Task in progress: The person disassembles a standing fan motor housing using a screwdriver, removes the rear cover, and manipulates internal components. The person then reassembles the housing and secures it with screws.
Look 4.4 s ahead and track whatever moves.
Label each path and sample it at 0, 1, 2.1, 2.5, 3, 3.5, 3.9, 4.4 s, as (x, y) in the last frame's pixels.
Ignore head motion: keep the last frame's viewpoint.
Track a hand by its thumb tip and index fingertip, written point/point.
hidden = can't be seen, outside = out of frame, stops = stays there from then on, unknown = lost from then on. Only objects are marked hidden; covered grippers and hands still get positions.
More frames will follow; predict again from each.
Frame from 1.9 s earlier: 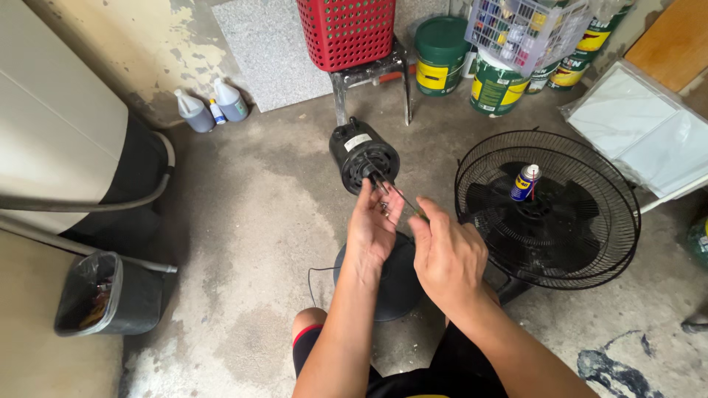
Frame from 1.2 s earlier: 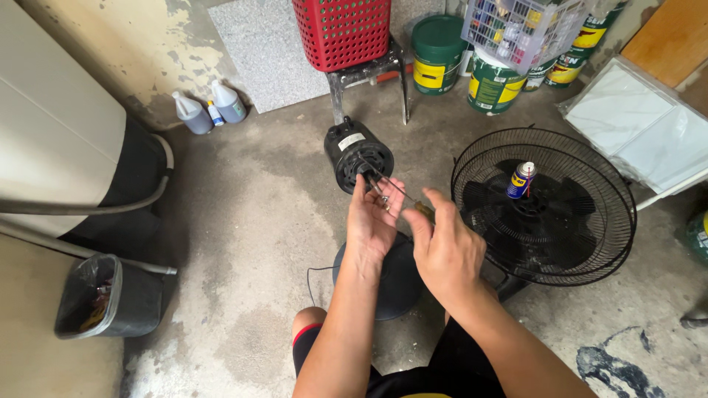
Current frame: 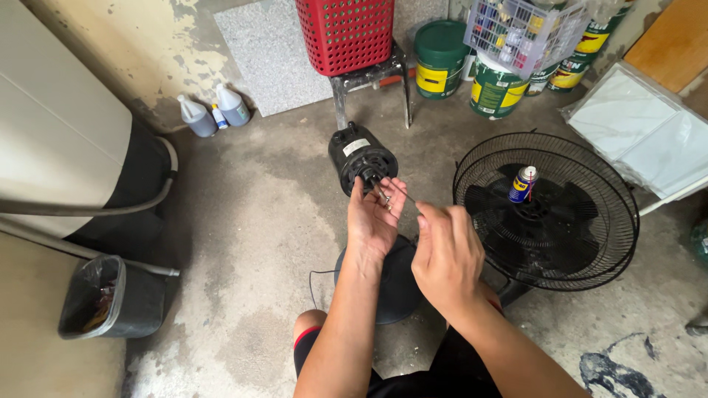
right hand: (421, 218)/(422, 204) (421, 223)/(420, 210) (420, 221)/(425, 212) (420, 222)/(422, 213) (416, 221)/(420, 213) (410, 225)/(419, 208) (400, 223)/(421, 202) (412, 215)/(415, 206)

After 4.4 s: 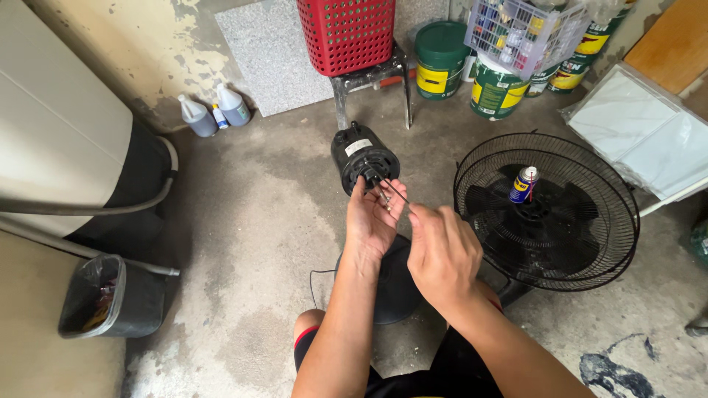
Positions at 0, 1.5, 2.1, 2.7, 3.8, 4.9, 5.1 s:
green-handled screwdriver: (406, 201) (516, 222) (505, 226) stops
round black motor cover: (371, 171) (371, 169) (371, 169) (371, 169) (371, 169) (370, 200) (382, 232)
bunch of small metal screws: (384, 202) hidden (434, 245) hidden hidden hidden hidden
left hand: (359, 177)/(384, 183) (446, 240)/(455, 238) (406, 224)/(437, 219) (390, 250)/(409, 251) (345, 196)/(333, 182) (351, 194)/(351, 198) (356, 227)/(354, 221)
right hand: (413, 214)/(416, 205) (526, 238)/(527, 229) (438, 227)/(425, 225) (527, 232)/(521, 228) (443, 191)/(444, 183) (401, 183)/(399, 174) (414, 229)/(414, 209)

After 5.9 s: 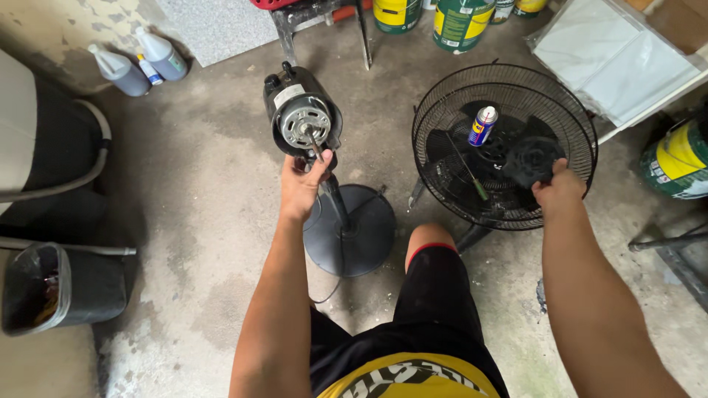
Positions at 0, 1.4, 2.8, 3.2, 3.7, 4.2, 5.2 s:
black standing fan with motor housing: (301, 112) (308, 131) (311, 135) (316, 131) (321, 119) (321, 119) (319, 142)
left hand: (329, 153)/(313, 142) (327, 192)/(268, 146) (310, 193)/(265, 134) (319, 198)/(278, 156) (322, 182)/(285, 149) (322, 183)/(282, 146) (304, 174)/(273, 115)
right hand: (560, 159)/(558, 163) (362, 161)/(365, 131) (343, 173)/(336, 141) (345, 170)/(337, 144) (349, 161)/(341, 132) (350, 161)/(341, 136) (319, 81)/(309, 59)

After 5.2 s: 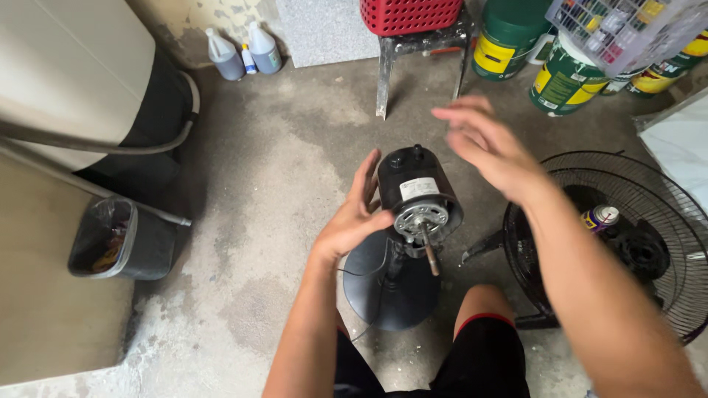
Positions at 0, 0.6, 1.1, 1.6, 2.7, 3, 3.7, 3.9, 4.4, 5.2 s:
black standing fan with motor housing: (418, 195) (424, 194) (419, 193) (418, 192) (419, 193) (421, 192) (423, 190) (423, 193) (426, 191) (403, 193)
small black knob: (397, 161) (397, 124) (397, 94) (462, 121) hidden hidden hidden hidden hidden hidden
left hand: (398, 227)/(374, 151) (423, 210)/(368, 141) (420, 208)/(374, 146) (415, 207)/(367, 138) (425, 203)/(379, 134) (426, 204)/(376, 134) (428, 205)/(384, 137) (433, 192)/(387, 119) (440, 183)/(402, 116) (399, 204)/(360, 136)
right hand: (448, 141)/(437, 111) (399, 163)/(413, 149) (406, 103)/(400, 90) (454, 116)/(441, 110) (421, 152)/(420, 147) (411, 142)/(440, 140) (414, 148)/(433, 141) (411, 156)/(435, 147) (415, 147)/(430, 142) (451, 139)/(430, 148)

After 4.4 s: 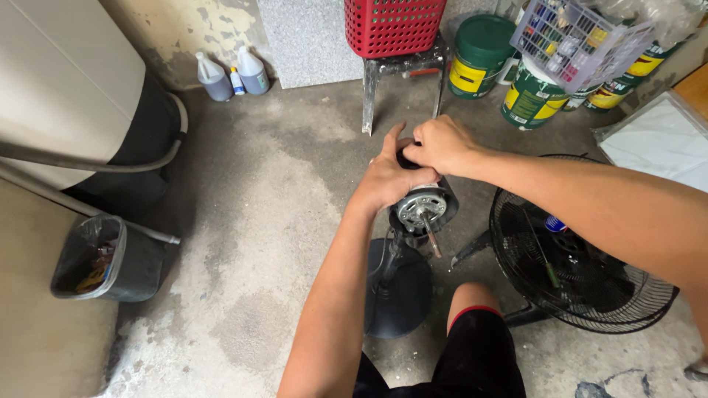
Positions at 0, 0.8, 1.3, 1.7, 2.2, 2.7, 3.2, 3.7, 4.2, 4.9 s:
black standing fan with motor housing: (421, 190) (403, 188) (406, 191) (401, 217) (412, 170) (375, 214) (378, 261) (379, 262) (381, 262) (386, 270)
left hand: (435, 179)/(397, 121) (401, 197)/(360, 139) (406, 215)/(368, 158) (394, 259)/(359, 211) (395, 219)/(391, 196) (340, 221)/(353, 211) (405, 329)/(307, 239) (407, 328)/(317, 257) (407, 325)/(324, 265) (419, 330)/(351, 264)
right hand: (409, 150)/(422, 146) (442, 140)/(422, 151) (434, 163)/(415, 162) (419, 213)/(401, 217) (406, 219)/(400, 215) (383, 261)/(390, 245) (379, 300)/(387, 280) (378, 308)/(382, 291) (385, 298)/(386, 281) (436, 255)/(407, 244)

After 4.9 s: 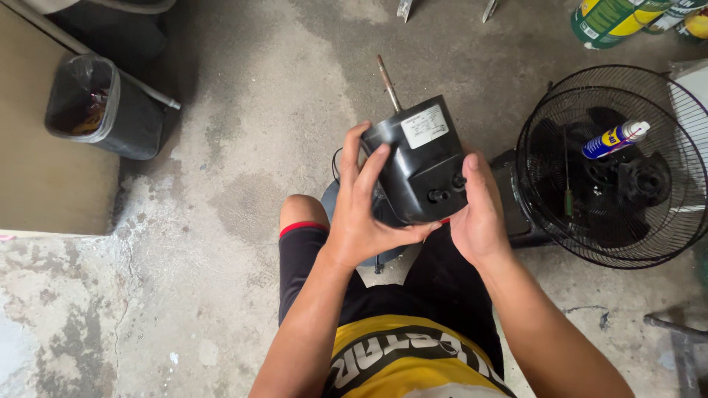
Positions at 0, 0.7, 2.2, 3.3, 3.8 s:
black standing fan with motor housing: (418, 163) (419, 143) (419, 153) (420, 154) (426, 139)
left hand: (436, 227)/(387, 144) (460, 199)/(446, 138) (451, 213)/(429, 153) (450, 203)/(435, 149) (466, 183)/(398, 120)
right hand: (475, 157)/(444, 142) (425, 196)/(447, 184) (420, 216)/(429, 180) (429, 199)/(440, 186) (444, 179)/(467, 169)

